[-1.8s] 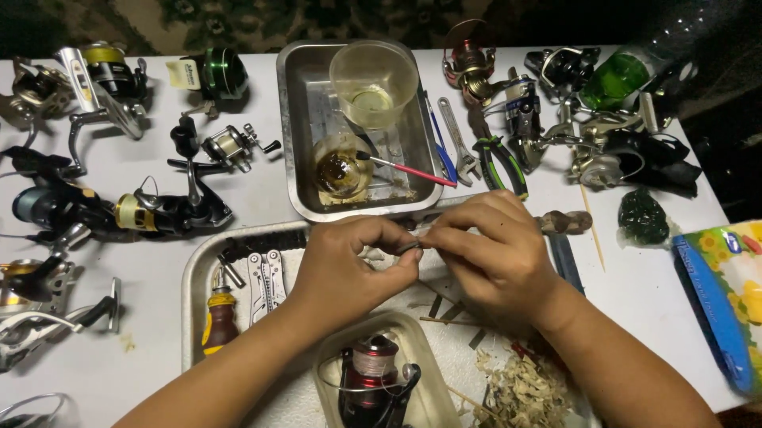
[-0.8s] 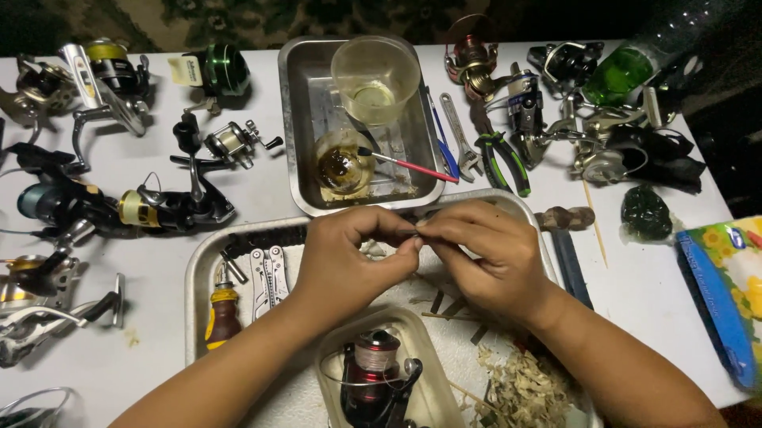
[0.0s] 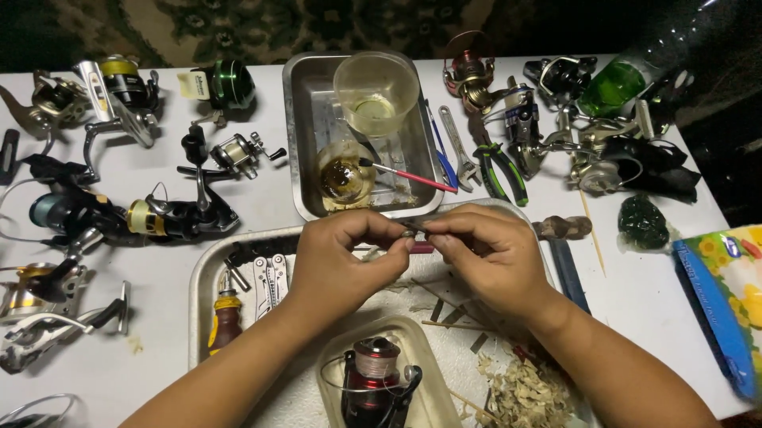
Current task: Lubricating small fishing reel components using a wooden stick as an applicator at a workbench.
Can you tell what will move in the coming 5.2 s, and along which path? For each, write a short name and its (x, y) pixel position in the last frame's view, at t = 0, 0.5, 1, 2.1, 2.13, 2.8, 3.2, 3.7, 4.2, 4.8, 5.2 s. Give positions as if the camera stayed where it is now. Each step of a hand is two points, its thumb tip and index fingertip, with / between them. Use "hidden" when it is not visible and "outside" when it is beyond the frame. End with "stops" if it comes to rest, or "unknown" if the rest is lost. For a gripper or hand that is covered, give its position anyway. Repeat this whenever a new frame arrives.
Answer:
small round metal reel part: (408, 234) (410, 236) (413, 236) (414, 243) (417, 247) (408, 224) (411, 227) (417, 231) (412, 232) (410, 231) (414, 241)
short thin dark applicator stick: (419, 232) (421, 237) (422, 238) (424, 240) (423, 244) (440, 205) (421, 219) (422, 221) (436, 215) (418, 227) (420, 236)
left hand: (408, 246)/(403, 234) (410, 247)/(404, 237) (410, 247)/(407, 235) (412, 255)/(412, 244) (414, 257)/(411, 245) (401, 225)/(411, 219) (408, 225)/(413, 217) (415, 236)/(418, 221) (409, 241)/(408, 226) (407, 240)/(403, 229) (413, 247)/(409, 238)
right hand: (431, 232)/(424, 225) (429, 237)/(425, 230) (429, 243)/(425, 234) (435, 244)/(434, 243) (431, 244)/(429, 245) (453, 213)/(444, 206) (435, 228)/(427, 215) (427, 232)/(425, 228) (446, 226)/(440, 218) (426, 235)/(424, 226) (431, 238)/(426, 234)

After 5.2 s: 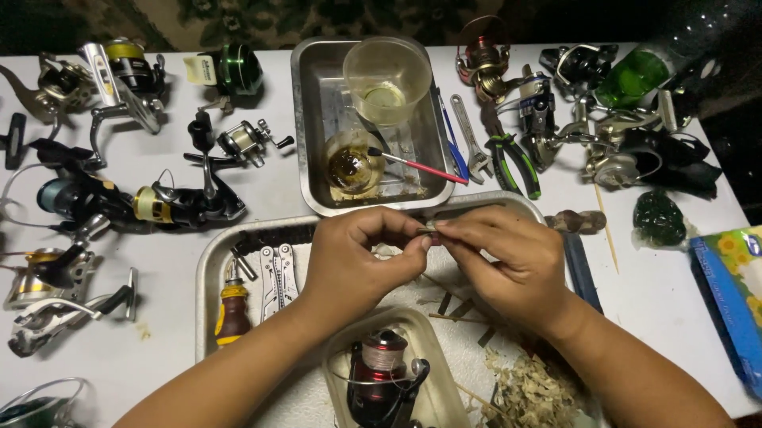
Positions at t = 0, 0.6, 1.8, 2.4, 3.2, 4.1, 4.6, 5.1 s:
small round metal reel part: (426, 234) (428, 237) (425, 243) (423, 235) (426, 234) (424, 218) stops
short thin dark applicator stick: (432, 229) (435, 234) (417, 244) (464, 207) (437, 233) (438, 211) (429, 221) (428, 220)
left hand: (425, 241)/(421, 231) (429, 245)/(422, 234) (425, 252)/(421, 244) (420, 244)/(416, 235) (424, 247)/(419, 237) (417, 218)/(421, 206) (418, 223)/(417, 212) (418, 224)/(418, 214)
right hand: (444, 231)/(439, 228) (453, 229)/(441, 232) (449, 247)/(437, 233) (484, 207)/(482, 204) (453, 230)/(447, 232) (451, 219)/(445, 212) (442, 233)/(434, 227) (437, 229)/(430, 228)

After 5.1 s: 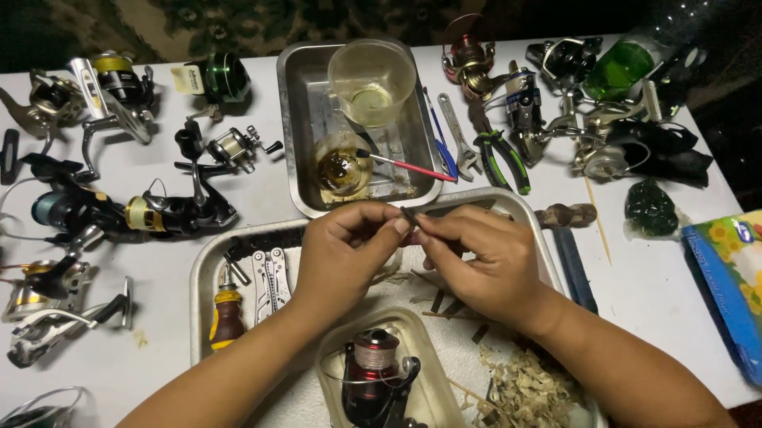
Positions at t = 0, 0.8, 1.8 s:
short thin dark applicator stick: (411, 218) (421, 203) (437, 214)
left hand: (404, 222)/(404, 213) (400, 219)/(405, 211) (412, 228)/(417, 232)
right hand: (421, 226)/(413, 225) (439, 220)/(423, 207) (421, 232)/(414, 216)

